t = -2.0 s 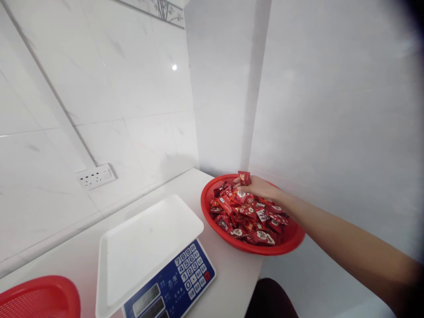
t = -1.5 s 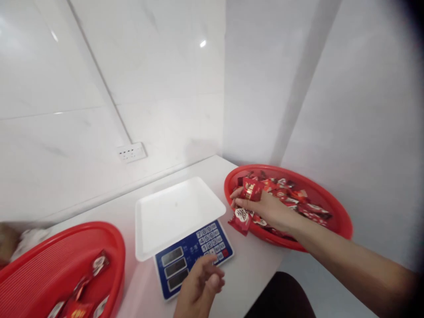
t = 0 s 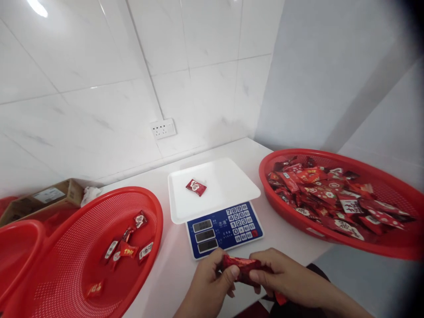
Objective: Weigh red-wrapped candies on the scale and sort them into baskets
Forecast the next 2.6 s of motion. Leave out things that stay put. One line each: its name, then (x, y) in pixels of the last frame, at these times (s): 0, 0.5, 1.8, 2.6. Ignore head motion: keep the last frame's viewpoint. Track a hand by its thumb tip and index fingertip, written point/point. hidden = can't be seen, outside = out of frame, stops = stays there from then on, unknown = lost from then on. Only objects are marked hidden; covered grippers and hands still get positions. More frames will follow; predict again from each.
red candy with gold lettering: (240, 266) (226, 240) (219, 184) (219, 184)
small orange-red candy: (280, 298) (253, 268) (248, 268) (199, 203)
left hand: (238, 264)/(234, 274) (207, 259)/(211, 270) (258, 273)/(256, 282) (198, 206)/(200, 213)
right hand: (245, 273)/(252, 285) (225, 240)/(232, 254) (256, 263)/(238, 249) (268, 248)/(254, 236)

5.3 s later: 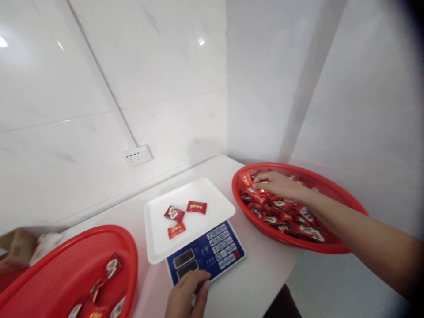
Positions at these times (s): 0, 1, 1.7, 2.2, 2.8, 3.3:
small orange-red candy: hidden hidden (217, 288) (221, 300) (186, 226) (185, 221)
left hand: (208, 283)/(211, 280) (193, 297)/(199, 292) (216, 295)/(219, 310) (228, 306)/(227, 304) (183, 232)/(183, 215) (186, 294)/(188, 306)
right hand: (253, 184)/(254, 189) (187, 196)/(186, 180) (214, 294)/(202, 273) (220, 297)/(230, 317) (230, 289)/(223, 289) (260, 239)/(253, 233)

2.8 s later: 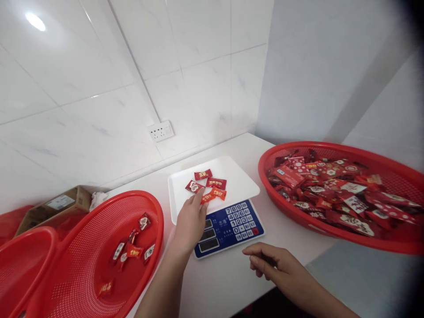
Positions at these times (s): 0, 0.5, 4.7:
left hand: (204, 202)/(204, 187) (205, 251)/(206, 260) unknown
right hand: (248, 256)/(240, 254) (289, 219)/(280, 213) (286, 203)/(275, 186)

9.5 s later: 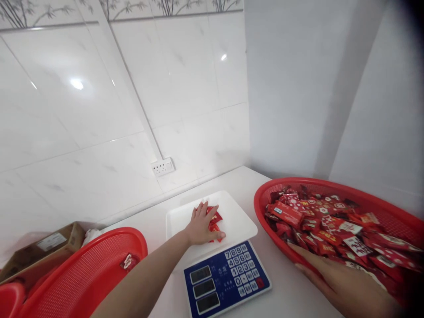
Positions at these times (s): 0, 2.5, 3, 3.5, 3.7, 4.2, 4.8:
white and red patterned candy: hidden hidden (310, 203) (244, 202) (211, 213) (203, 215) (203, 215)
bunch of red polka-dot candies: hidden hidden (355, 230) (276, 225) (235, 226) (233, 227) (216, 260)
right hand: (299, 263)/(287, 243) (322, 230)/(310, 220) (317, 195)/(311, 192) (245, 194)/(244, 190) (211, 201)/(213, 199) (208, 205)/(207, 198) (214, 245)/(210, 229)

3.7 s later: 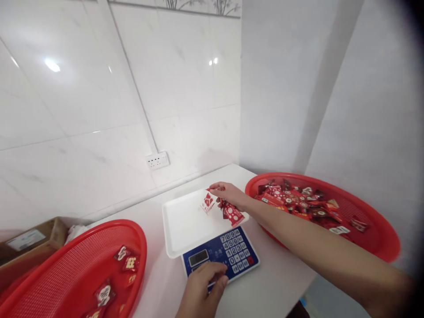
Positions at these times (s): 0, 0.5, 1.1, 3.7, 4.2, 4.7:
white and red patterned candy: (209, 202) (200, 205) stops
bunch of red polka-dot candies: (231, 212) (229, 214) (216, 240) hidden hidden (240, 288)
red candy with round emblem: hidden hidden hidden hidden (293, 189) (236, 202)
red patterned candy: hidden hidden hidden (299, 182) (300, 182) (247, 190)
left hand: (225, 276)/(229, 272) (224, 275)/(226, 269) (214, 237)/(212, 228) unknown
right hand: (210, 190)/(210, 189) (207, 194)/(205, 189) (215, 227)/(210, 215) (291, 181)/(289, 181) (291, 186)/(289, 176) (241, 197)/(238, 193)

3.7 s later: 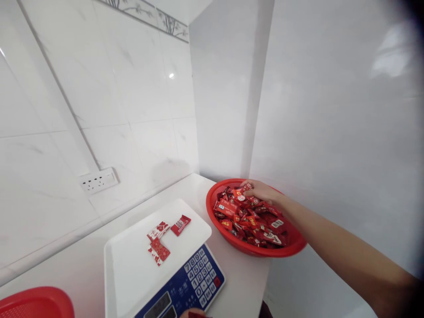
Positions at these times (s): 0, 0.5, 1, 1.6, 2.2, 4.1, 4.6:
red candy with round emblem: hidden (243, 196) (197, 221) (166, 250) stops
red patterned candy: (246, 188) (247, 188) (207, 205) (193, 223) (176, 237) stops
right hand: (241, 188)/(240, 188) (242, 193)/(239, 183) (201, 215)/(198, 210) (187, 227)/(185, 223) (192, 226)/(185, 220) unknown

